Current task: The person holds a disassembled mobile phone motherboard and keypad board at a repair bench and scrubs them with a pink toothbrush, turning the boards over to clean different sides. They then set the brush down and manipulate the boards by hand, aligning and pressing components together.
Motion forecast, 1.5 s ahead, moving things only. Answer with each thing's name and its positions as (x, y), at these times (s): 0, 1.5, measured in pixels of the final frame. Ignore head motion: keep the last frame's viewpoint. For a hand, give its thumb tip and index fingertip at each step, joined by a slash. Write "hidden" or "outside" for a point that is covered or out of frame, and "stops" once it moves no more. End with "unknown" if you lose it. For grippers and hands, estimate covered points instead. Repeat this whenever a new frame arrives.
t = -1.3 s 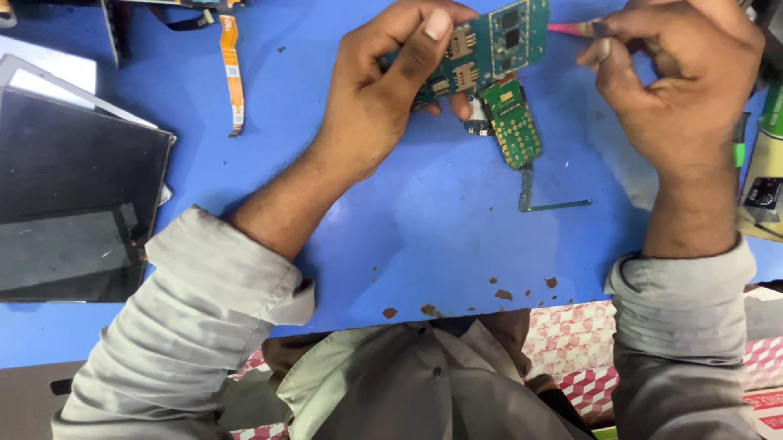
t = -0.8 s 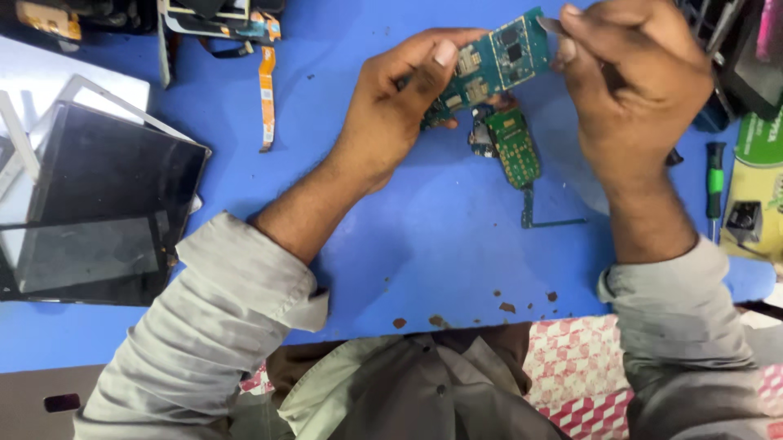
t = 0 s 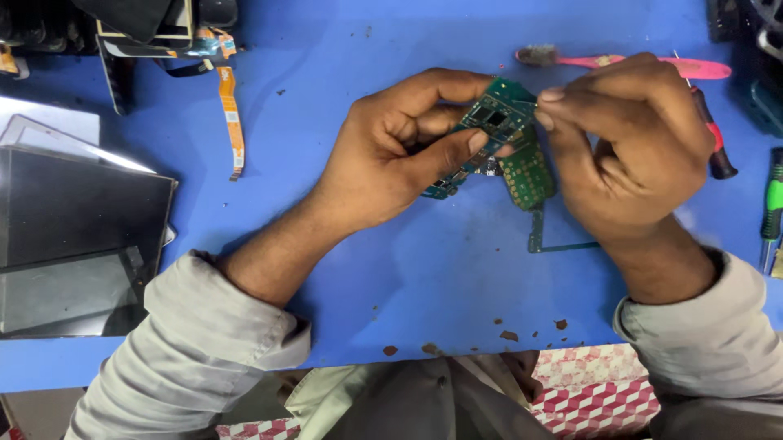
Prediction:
teal phone motherboard: (480, 137) (375, 147)
left hand: (479, 140)/(494, 99) (369, 149)/(357, 129)
right hand: (549, 108)/(560, 103) (442, 92)/(436, 54)

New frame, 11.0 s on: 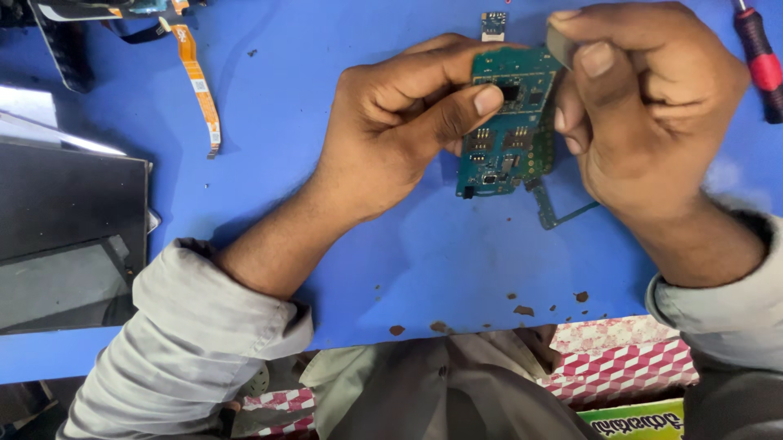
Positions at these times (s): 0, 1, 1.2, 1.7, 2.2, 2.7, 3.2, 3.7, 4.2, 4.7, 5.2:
teal phone motherboard: (504, 122) (493, 92) (492, 94) (486, 99) (482, 101) (484, 96) (481, 64) (455, 20) (454, 16) (477, 51) (510, 95)
small metal blade: (559, 46) (544, 46) (540, 49) (534, 50) (533, 54) (542, 42) (534, 49) (547, 49) (570, 23) (625, 6) (592, 16)
left hand: (493, 96)/(513, 74) (478, 68)/(499, 25) (479, 68)/(499, 23) (476, 69)/(496, 43) (469, 67)/(495, 44) (471, 64)/(490, 38) (451, 38)/outside (406, 1)/outside (418, 17)/outside (459, 61)/(435, 30) (491, 118)/(497, 78)
right hand: (590, 50)/(572, 41) (571, 45)/(573, 37) (566, 44)/(567, 39) (563, 41)/(561, 38) (558, 40)/(555, 37) (571, 25)/(568, 25) (559, 53)/(566, 36) (563, 53)/(586, 41) (578, 37)/(600, 30) (622, 23)/(650, 21) (606, 33)/(634, 29)

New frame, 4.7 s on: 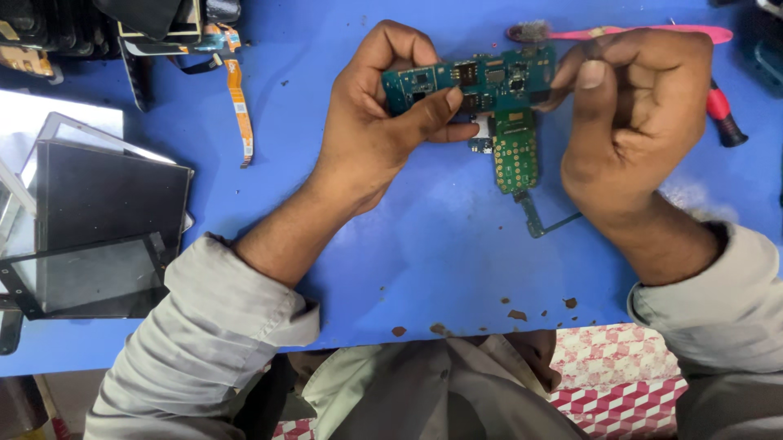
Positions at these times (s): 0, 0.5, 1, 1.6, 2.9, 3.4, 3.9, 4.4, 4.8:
teal phone motherboard: (471, 86) (500, 122) (486, 107) (479, 102) (470, 115) (472, 122) (473, 120) (471, 117) (469, 110)
small metal blade: (591, 51) (565, 59) (541, 66) (558, 60) (529, 100) (527, 106) (524, 109) (526, 104) (529, 96)
left hand: (455, 93)/(436, 68) (484, 141)/(488, 108) (483, 122)/(482, 89) (477, 115)/(479, 95) (483, 125)/(489, 105) (487, 129)/(490, 111) (486, 127)/(487, 110) (487, 123)/(489, 107) (480, 113)/(480, 104)
right hand: (589, 64)/(613, 63) (576, 72)/(599, 69) (555, 83)/(568, 71) (582, 75)/(586, 63) (561, 92)/(562, 94) (565, 94)/(563, 109) (565, 103)/(559, 113) (573, 102)/(561, 111) (574, 103)/(562, 107)

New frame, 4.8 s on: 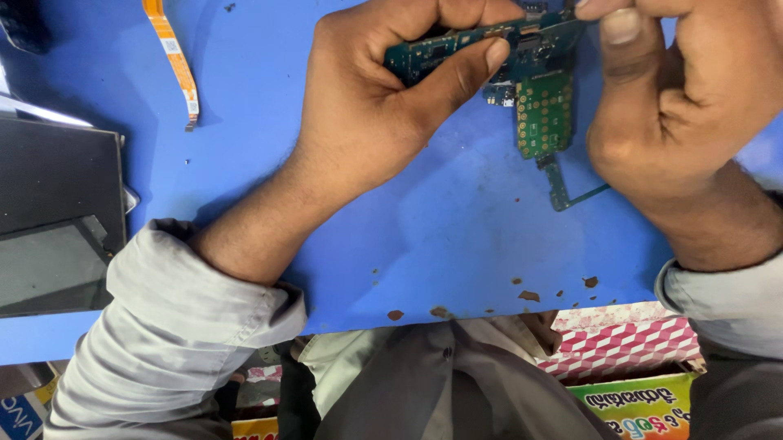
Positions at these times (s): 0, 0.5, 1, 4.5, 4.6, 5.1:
teal phone motherboard: (485, 44) (483, 46) (484, 45) outside outside outside
left hand: (499, 49)/(500, 35) (499, 52)/(498, 36) (501, 50)/(505, 32) (548, 19)/outside (546, 29)/outside (521, 45)/outside

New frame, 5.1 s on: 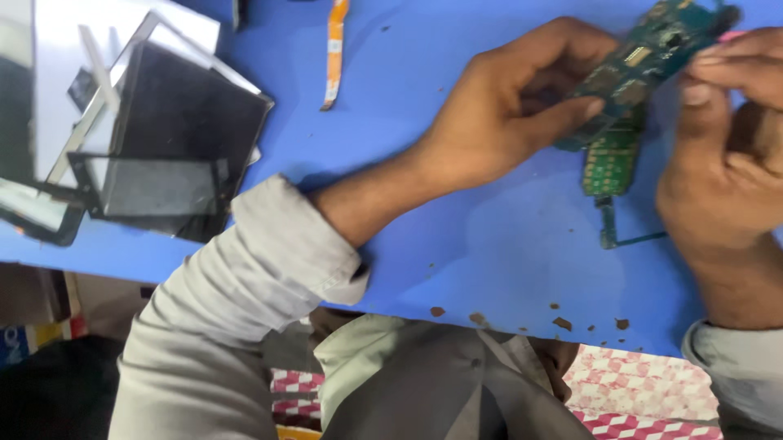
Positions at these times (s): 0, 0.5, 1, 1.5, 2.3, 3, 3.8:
teal phone motherboard: (636, 68) (613, 73) (588, 68) (587, 73) (592, 79) stops
small metal blade: hidden (691, 55) hidden hidden hidden hidden (671, 65)
left hand: (598, 106)/(611, 64) (592, 93)/(592, 60) (571, 73)/(573, 40) (577, 73)/(583, 36) (578, 81)/(579, 61) (574, 81)/(573, 59) (570, 92)/(585, 48)
right hand: (691, 81)/(701, 67) (679, 98)/(718, 48) (631, 111)/(642, 81) (615, 121)/(629, 88) (624, 111)/(614, 103) (642, 107)/(621, 102) (703, 80)/(710, 79)

